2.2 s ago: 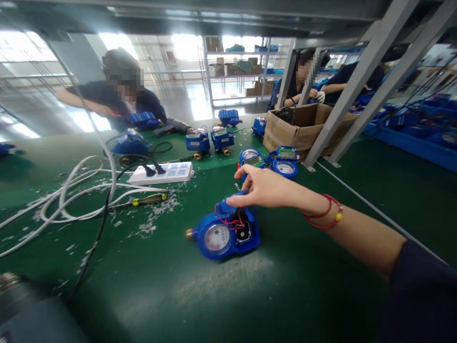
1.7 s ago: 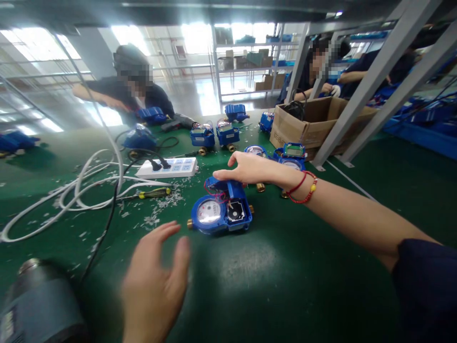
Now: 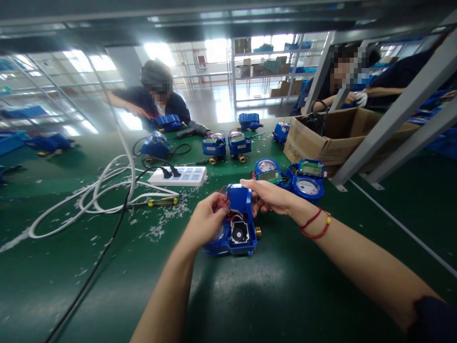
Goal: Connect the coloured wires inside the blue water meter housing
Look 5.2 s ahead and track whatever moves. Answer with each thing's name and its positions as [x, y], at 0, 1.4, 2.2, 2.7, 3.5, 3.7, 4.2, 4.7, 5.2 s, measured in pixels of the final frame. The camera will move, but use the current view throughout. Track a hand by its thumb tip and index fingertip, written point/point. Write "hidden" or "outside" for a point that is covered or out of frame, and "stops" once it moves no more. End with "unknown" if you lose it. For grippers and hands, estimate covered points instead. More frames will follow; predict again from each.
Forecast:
blue display module with coloured wires: [239, 199] [250, 215] [255, 237] [262, 245] [266, 236] [267, 237] [266, 255] [251, 234] [248, 227]
left hand: [229, 207]/[230, 205] [237, 229]/[236, 232] [243, 228]/[243, 232] [245, 234]/[248, 236] [237, 234]/[237, 225] [245, 246]/[240, 230] [253, 284]/[248, 253] [230, 242]/[229, 234] [251, 267]/[243, 232]
right hand: [240, 182]/[243, 200] [259, 201]/[254, 212] [254, 260]/[258, 219] [258, 264]/[257, 224] [283, 252]/[258, 218] [278, 261]/[258, 218] [268, 289]/[257, 236] [258, 264]/[241, 223] [260, 242]/[248, 208]

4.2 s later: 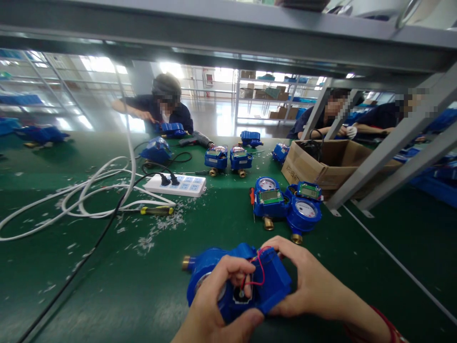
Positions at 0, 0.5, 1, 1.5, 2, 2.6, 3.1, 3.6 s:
blue display module with coloured wires: [271, 280] [257, 256] [252, 248] [268, 246] [261, 242] [277, 267] [275, 266] [266, 253]
left hand: [258, 313]/[252, 277] [235, 263]/[233, 254] [254, 292]/[247, 253] [241, 285]/[255, 264] [245, 255]/[245, 245] [255, 268]/[257, 258] [250, 265]/[258, 264] [241, 255]/[248, 252]
right hand: [273, 320]/[261, 258] [265, 290]/[246, 243] [265, 265]/[253, 226] [265, 255]/[266, 227] [259, 244]/[259, 223] [268, 279]/[275, 246] [272, 266]/[271, 238] [262, 248]/[256, 232]

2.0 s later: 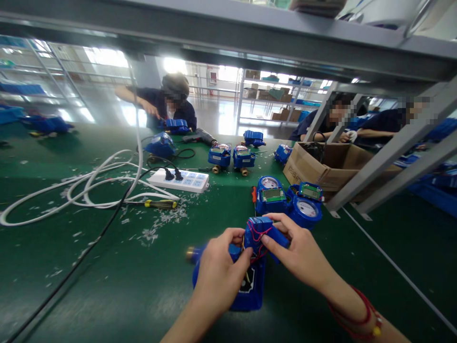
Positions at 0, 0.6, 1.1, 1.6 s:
blue display module with coloured wires: [265, 236] [279, 261] [277, 260] [269, 247]
left hand: [249, 248]/[249, 239] [259, 260]/[260, 252] [254, 257]/[262, 257] [244, 248]/[252, 246]
right hand: [263, 237]/[263, 218] [270, 271]/[278, 241] [274, 259]/[273, 234] [266, 242]/[260, 227]

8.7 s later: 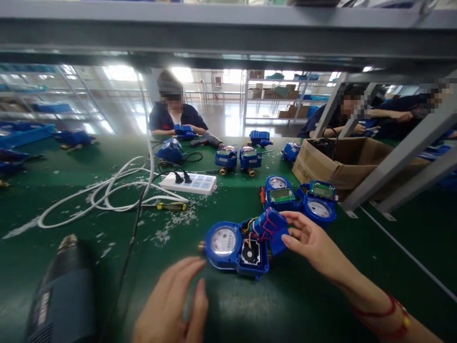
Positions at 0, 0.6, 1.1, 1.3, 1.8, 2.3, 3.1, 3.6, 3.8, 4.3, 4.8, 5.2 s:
blue display module with coloured wires: [271, 230] [282, 250] [284, 265] [284, 269] [285, 284] [282, 291] [288, 304] [289, 311] [289, 312] [285, 321] [289, 309] [283, 312]
left hand: [213, 286]/[215, 266] [258, 258]/[256, 244] [258, 279]/[265, 276] [259, 284]/[266, 282] [259, 285]/[263, 295] [252, 291]/[260, 305] [257, 296]/[262, 314] [257, 309]/[268, 310] [256, 300]/[263, 303] [254, 271]/[254, 282] [260, 312]/[265, 303] [252, 274]/[254, 274]
right hand: [281, 235]/[280, 216] [297, 246]/[289, 231] [302, 265]/[292, 241] [302, 273]/[293, 247] [299, 304]/[298, 265] [296, 306]/[297, 271] [298, 315]/[290, 275] [281, 298]/[290, 301] [282, 295]/[292, 303] [282, 317]/[289, 319] [290, 296]/[288, 296] [285, 288]/[283, 296]

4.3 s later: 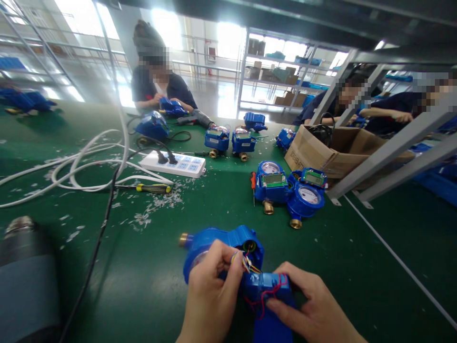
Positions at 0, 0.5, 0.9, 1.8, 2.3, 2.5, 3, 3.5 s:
blue display module with coloured wires: [270, 304] [275, 294] [269, 297] [271, 300] [275, 300] [273, 301] [273, 299] [276, 301]
left hand: [241, 256]/[240, 267] [246, 297]/[251, 290] [238, 260]/[241, 260] [242, 305]/[254, 305] [241, 303]/[235, 310] [240, 293]/[238, 314] [235, 286]/[226, 308] [244, 299]/[240, 299]
right hand: [267, 301]/[273, 302] [278, 282]/[275, 281] [273, 274]/[270, 281] [269, 268]/[274, 283] [271, 268]/[272, 281] [270, 272]/[272, 284] [268, 269]/[266, 280] [271, 271]/[267, 279]

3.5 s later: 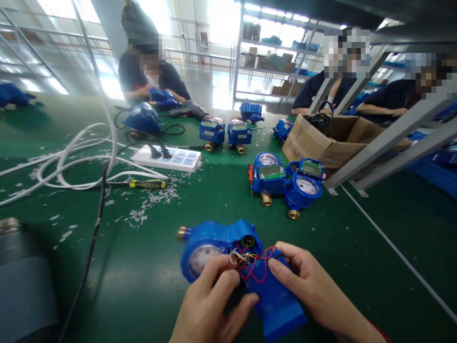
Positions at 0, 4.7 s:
blue display module with coloured wires: [275, 292] outside
left hand: [244, 290]/[239, 291] outside/[226, 302]
right hand: [270, 262]/[266, 270] [265, 327]/[253, 323]

